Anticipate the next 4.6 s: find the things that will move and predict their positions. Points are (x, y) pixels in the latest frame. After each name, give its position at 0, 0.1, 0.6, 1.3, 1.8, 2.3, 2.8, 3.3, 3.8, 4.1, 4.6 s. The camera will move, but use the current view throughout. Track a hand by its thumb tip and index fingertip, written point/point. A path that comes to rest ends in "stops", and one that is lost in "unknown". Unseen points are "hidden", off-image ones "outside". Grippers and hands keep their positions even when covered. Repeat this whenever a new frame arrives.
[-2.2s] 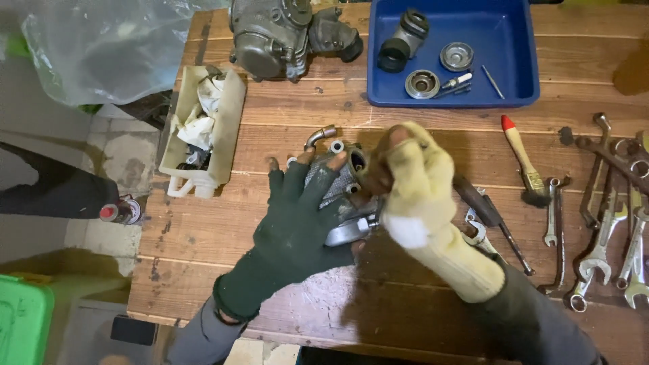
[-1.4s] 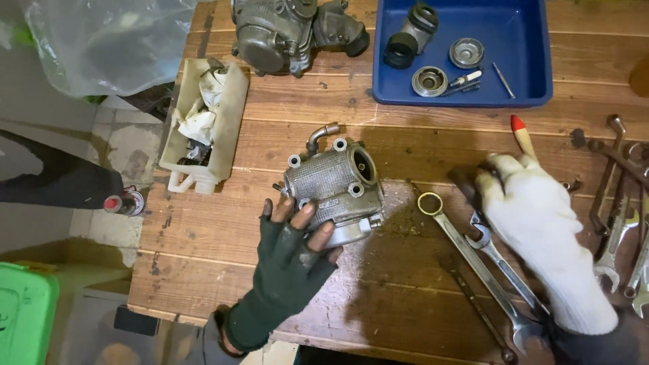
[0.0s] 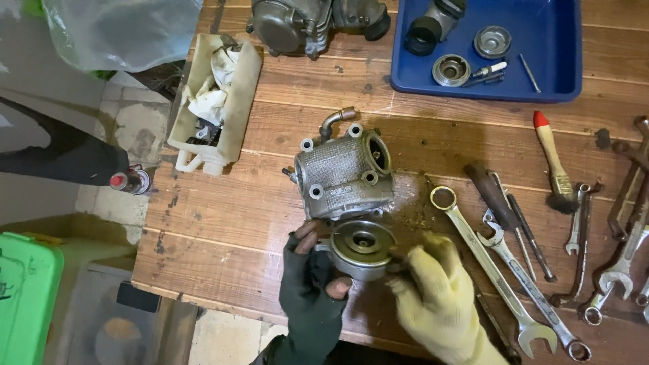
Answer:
round metal cover with mounting ears: (362, 249) (366, 252) (363, 264) (312, 267) (317, 261) (321, 261) (370, 265) (399, 267) (531, 87) (539, 32) (542, 39)
left hand: (343, 280)/(315, 238) (347, 284)/(318, 235) (363, 289)/(352, 232) (306, 299)/(298, 236) (309, 284)/(305, 229) (317, 283)/(312, 230) (355, 283)/(369, 228) (384, 274)/(381, 212) (377, 277)/(384, 245) (376, 269)/(385, 241) (356, 269)/(362, 244)
right hand: (395, 275)/(409, 252) (397, 280)/(411, 259) (396, 298)/(410, 280) (371, 260)/(370, 228) (358, 262)/(355, 224) (374, 264)/(377, 229) (377, 314)/(399, 235) (392, 312)/(409, 234) (499, 113)/(554, 65) (515, 51)/(566, 8) (459, 112)/(475, 66)

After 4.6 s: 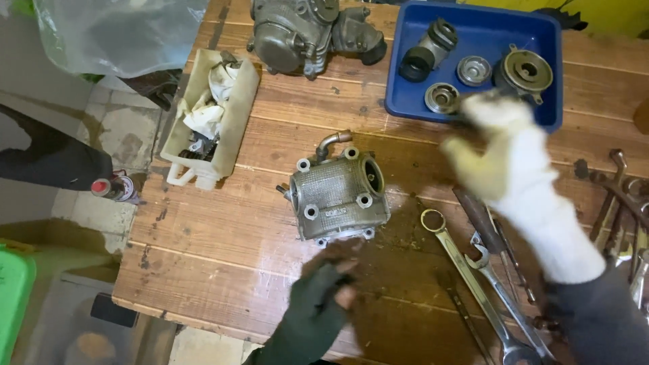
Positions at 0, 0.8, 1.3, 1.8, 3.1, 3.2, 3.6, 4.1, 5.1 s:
grey metal cylinder head with bent pipe: (338, 197) (340, 194) (350, 185) (359, 194) (374, 197) (375, 197) (385, 199) (359, 197) (355, 217)
left hand: (348, 291)/(354, 266) (312, 244)/(292, 197) (315, 217)/(296, 172) (322, 187)/(323, 145) (344, 219)/(345, 185) (341, 216)/(345, 198) (350, 176)/(362, 137) (317, 212)/(313, 163) (355, 257)/(357, 195)
right hand: (450, 142)/(466, 99) (400, 180)/(384, 148) (410, 200)/(398, 162) (401, 270)/(409, 222) (406, 316)/(416, 279) (405, 314)/(415, 278) (388, 296)/(414, 240) (379, 268)/(399, 208) (389, 295)/(404, 245)

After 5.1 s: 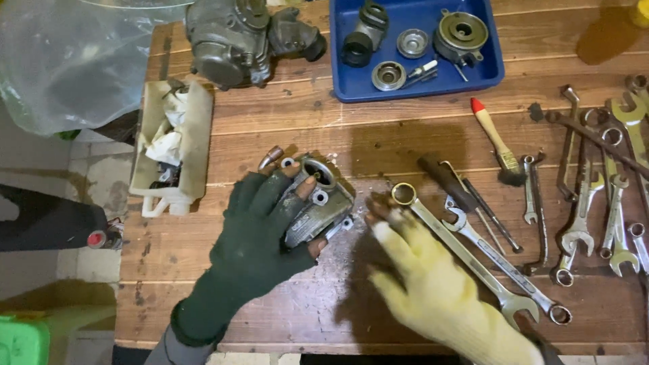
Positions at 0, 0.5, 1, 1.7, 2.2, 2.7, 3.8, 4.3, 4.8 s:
grey metal cylinder head with bent pipe: (309, 203) (316, 184) (289, 174) (279, 174) (294, 185) (297, 185) (308, 177) (307, 183) (307, 186)
long dark steel rod tool: (492, 215) (492, 215) (492, 215) (494, 197) (329, 192) (324, 186) (376, 214) (389, 220) (390, 221)
left hand: (323, 242)/(308, 182) (319, 204)/(305, 154) (267, 151)/(268, 121) (261, 147)/(266, 121) (294, 184)/(283, 141) (297, 186)/(287, 144) (285, 215)/(297, 154) (333, 227)/(346, 188) (362, 211)/(368, 203)
right hand: (372, 273)/(375, 222) (508, 238)/(522, 217) (504, 241)/(515, 221) (537, 231)/(532, 223) (397, 234)/(411, 212) (377, 219)/(385, 213) (390, 250)/(396, 223) (395, 261)/(411, 247) (398, 257)/(416, 241)

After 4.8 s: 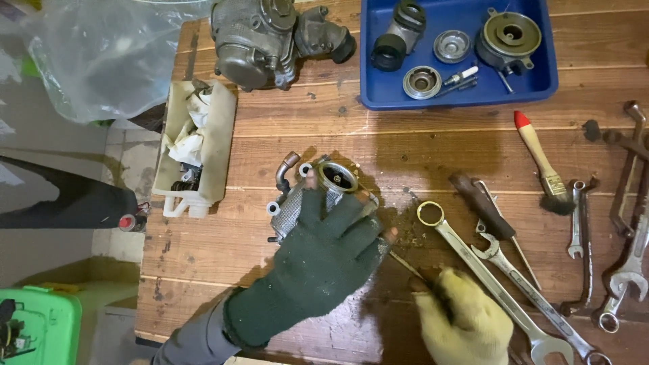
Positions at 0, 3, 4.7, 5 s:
long dark steel rod tool: (411, 269) (410, 271) (400, 267) (391, 260)
left hand: (381, 237)/(388, 228) (363, 235)/(359, 213) (395, 232)/(401, 202) (362, 207)/(364, 197)
right hand: (416, 284)/(438, 269) (418, 292)/(439, 273) (418, 287)/(426, 267) (423, 287)/(420, 269)

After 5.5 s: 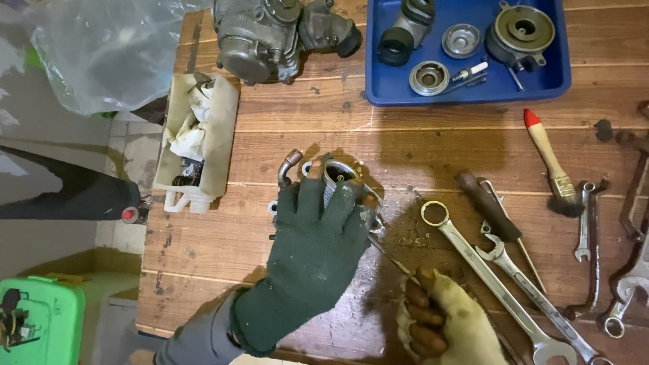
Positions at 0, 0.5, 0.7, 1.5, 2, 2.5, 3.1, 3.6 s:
grey metal cylinder head with bent pipe: (326, 205) (326, 203) (327, 202) (324, 199) (332, 204) (334, 199) (334, 195) (340, 196)
long dark steel rod tool: (393, 261) (389, 259) (390, 262) (384, 260) (379, 258) (364, 261) (333, 262) (325, 260)
left hand: (361, 212)/(362, 200) (363, 209)/(365, 196) (362, 209)/(369, 194) (358, 206)/(365, 195) (357, 228)/(355, 188) (341, 215)/(355, 186) (343, 199)/(360, 190) (346, 211)/(367, 189)
right hand: (425, 267)/(426, 305) (416, 287)/(420, 267) (415, 275)/(421, 295) (407, 291)/(405, 279) (410, 289)/(399, 289) (370, 294)/(360, 298) (325, 300)/(313, 314) (312, 301)/(304, 305)

